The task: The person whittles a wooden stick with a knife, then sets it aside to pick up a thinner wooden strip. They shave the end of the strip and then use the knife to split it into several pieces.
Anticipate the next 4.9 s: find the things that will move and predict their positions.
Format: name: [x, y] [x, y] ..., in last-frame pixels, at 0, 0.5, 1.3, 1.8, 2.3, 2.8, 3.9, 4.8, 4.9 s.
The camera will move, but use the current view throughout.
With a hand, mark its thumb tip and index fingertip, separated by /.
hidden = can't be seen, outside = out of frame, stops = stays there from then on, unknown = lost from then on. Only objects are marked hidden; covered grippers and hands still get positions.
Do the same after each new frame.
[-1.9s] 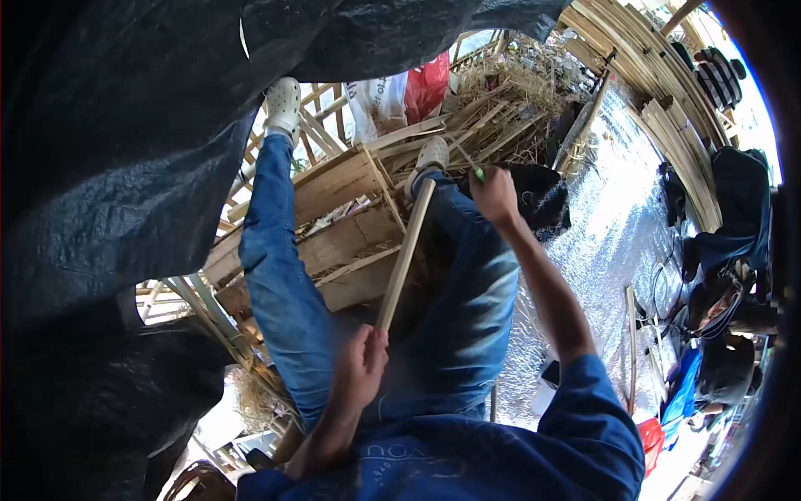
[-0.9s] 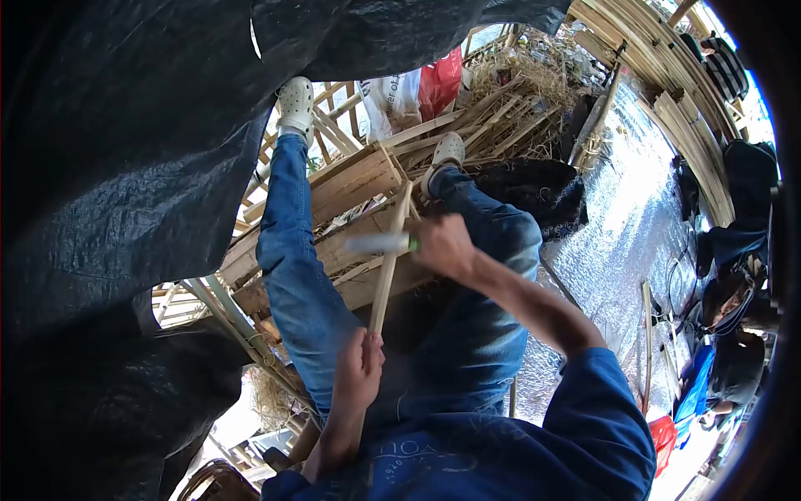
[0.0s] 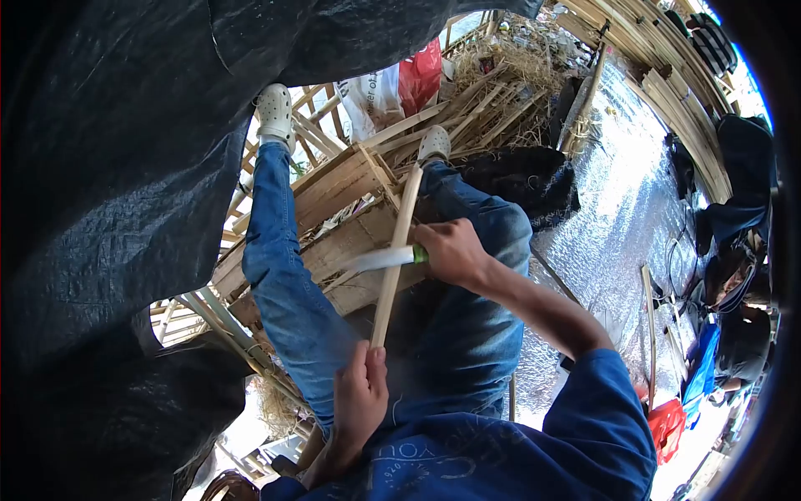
long pale wooden stick: [393, 269] [397, 268] [401, 269] [406, 290] [414, 276] [413, 274] [408, 257] [407, 265] [404, 263]
green-handled knife: [400, 256] [428, 194] [510, 119] [462, 149] [467, 172] [444, 172] [455, 143] [424, 214] [412, 233]
right hand: [424, 249]/[419, 240] [441, 202]/[438, 194] [486, 128]/[489, 145] [436, 161]/[421, 175] [448, 173]/[433, 187] [443, 177]/[451, 185] [457, 145]/[463, 152] [428, 215]/[436, 223] [422, 236]/[433, 244]

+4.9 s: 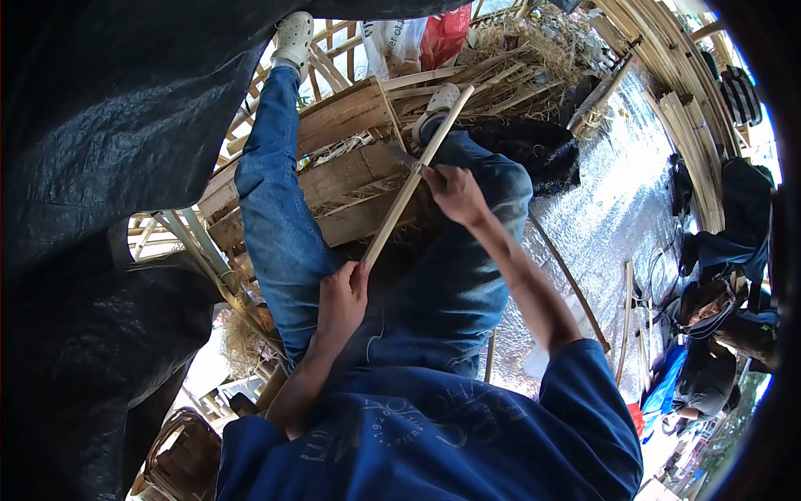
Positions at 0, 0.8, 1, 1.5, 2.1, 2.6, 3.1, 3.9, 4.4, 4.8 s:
long pale wooden stick: [407, 190] [411, 193] [407, 191] [407, 199] [408, 202] [410, 198] [403, 200] [406, 211] [406, 212] [387, 236]
green-handled knife: [418, 167] [463, 105] [454, 114] [428, 167] [436, 163] [478, 99] [438, 138] [426, 173] [408, 203] [397, 231]
left hand: [368, 263]/[363, 277] [366, 272]/[364, 290] [363, 269]/[362, 290] [366, 271]/[364, 292] [364, 278]/[363, 294] [364, 283]/[359, 299] [362, 280]/[359, 297] [365, 284]/[363, 301] [364, 285]/[362, 300] [348, 307]/[342, 307]
right hand: [427, 170]/[436, 182] [465, 103]/[472, 116] [458, 112]/[463, 123] [434, 168]/[444, 182] [442, 162]/[448, 173] [484, 102]/[487, 108] [442, 137]/[448, 145] [431, 174]/[439, 185] [418, 205]/[423, 215] [400, 232]/[405, 239]

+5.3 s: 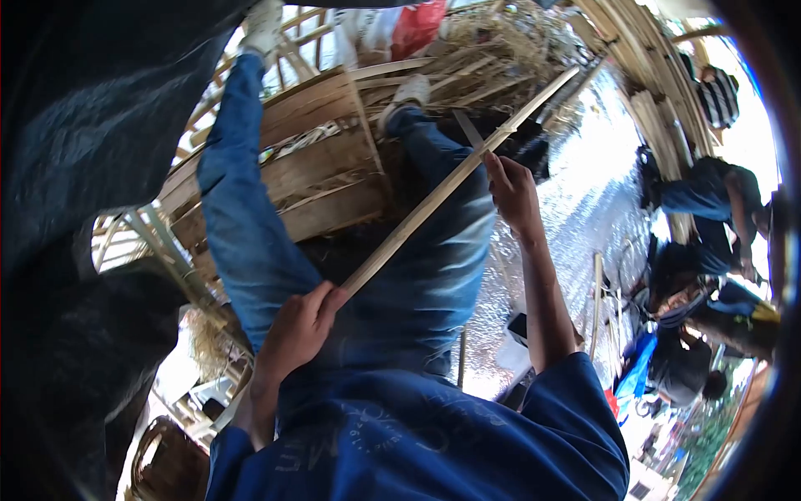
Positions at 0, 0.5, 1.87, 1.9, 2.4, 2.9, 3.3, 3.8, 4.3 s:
long pale wooden stick: [433, 200] [455, 225] [437, 199] [437, 199] [428, 176] [450, 158] [442, 157] [441, 152] [435, 154]
green-handled knife: [478, 144] [493, 187] [499, 164] [495, 167] [443, 206] [427, 201] [467, 141] [424, 201] [412, 204]
left hand: [343, 292]/[335, 304] [369, 286]/[352, 304] [353, 280]/[341, 301] [353, 280]/[341, 301] [356, 283]/[346, 297] [376, 259]/[366, 275] [370, 265]/[361, 280] [363, 265]/[359, 279] [370, 258]/[362, 273]
right hand: [490, 153]/[486, 176] [503, 192]/[498, 209] [503, 179]/[500, 189] [499, 181]/[498, 190] [457, 228]/[463, 226] [442, 203]/[445, 215] [477, 150]/[472, 168] [436, 208]/[433, 211] [432, 187]/[436, 205]

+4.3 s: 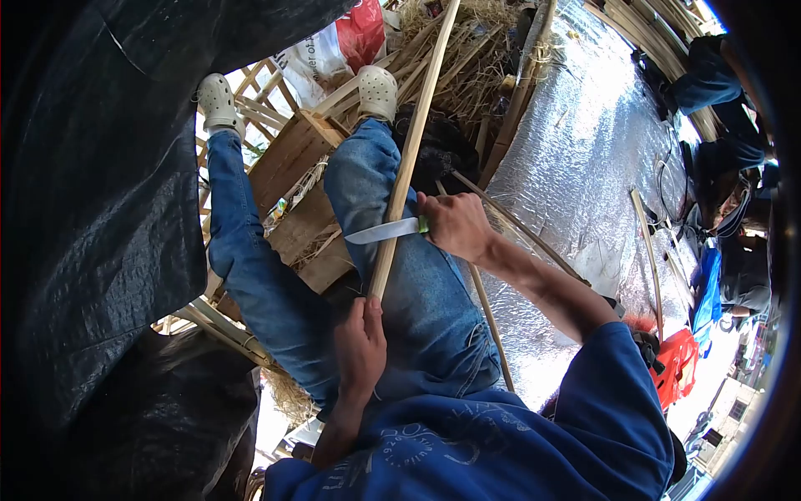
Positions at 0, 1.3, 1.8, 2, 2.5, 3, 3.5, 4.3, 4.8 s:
green-handled knife: [405, 227] [407, 220] [402, 211] [401, 208] [452, 82] [430, 222] [413, 230] [404, 217] [459, 121]
right hand: [417, 203]/[431, 216] [421, 210]/[430, 218] [414, 191]/[430, 208] [411, 185]/[427, 201] [468, 94]/[475, 110] [441, 220]/[458, 239] [423, 227]/[431, 229] [415, 205]/[428, 219] [470, 122]/[477, 141]

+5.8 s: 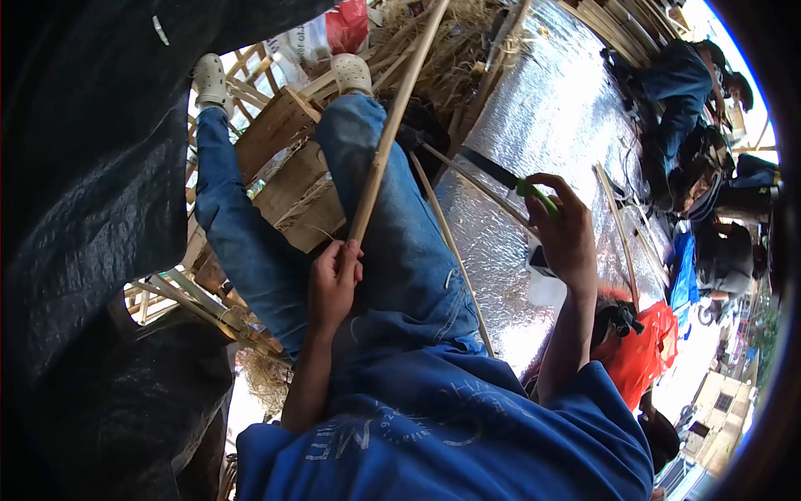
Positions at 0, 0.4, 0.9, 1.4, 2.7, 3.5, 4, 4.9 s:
long pale wooden stick: [386, 144] [347, 129] [297, 151] [301, 150] [408, 106] [395, 117] [399, 111] [386, 113]
green-handled knife: [512, 182] [406, 116] [364, 188] [367, 193] [453, 145] [392, 150] [449, 55] [398, 106]
left hand: [354, 240]/[361, 260] [326, 244]/[339, 257] [298, 235]/[311, 247] [299, 234]/[312, 246] [371, 214]/[372, 230] [372, 213]/[370, 226] [368, 220]/[369, 234] [362, 220]/[362, 230]
right hand: [534, 197]/[529, 183] [433, 143]/[429, 109] [371, 210]/[373, 204] [363, 217]/[369, 220] [449, 161]/[454, 166] [409, 139]/[418, 149] [457, 64]/[462, 76] [416, 112]/[418, 122]

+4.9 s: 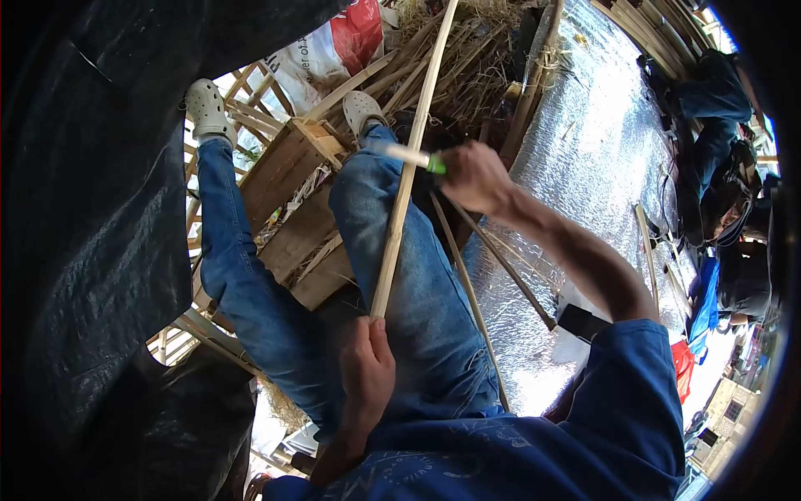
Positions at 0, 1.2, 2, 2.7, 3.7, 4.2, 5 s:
long pale wooden stick: [407, 178] [376, 222] [388, 155] [386, 168] [386, 182] [376, 195] [389, 203]
green-handled knife: [422, 159] [429, 46] [395, 240] [393, 225] [388, 238] [392, 115] [401, 249]
left hand: [381, 320]/[381, 326] [350, 406]/[352, 412] [366, 297]/[370, 310] [377, 302]/[370, 310] [367, 319]/[371, 336] [360, 343]/[367, 355] [366, 312]/[381, 333]
right hand: [443, 168]/[447, 180] [445, 57]/[450, 67] [427, 244]/[413, 228] [418, 225]/[411, 218] [421, 244]/[405, 228] [413, 131]/[421, 140] [425, 240]/[420, 234]

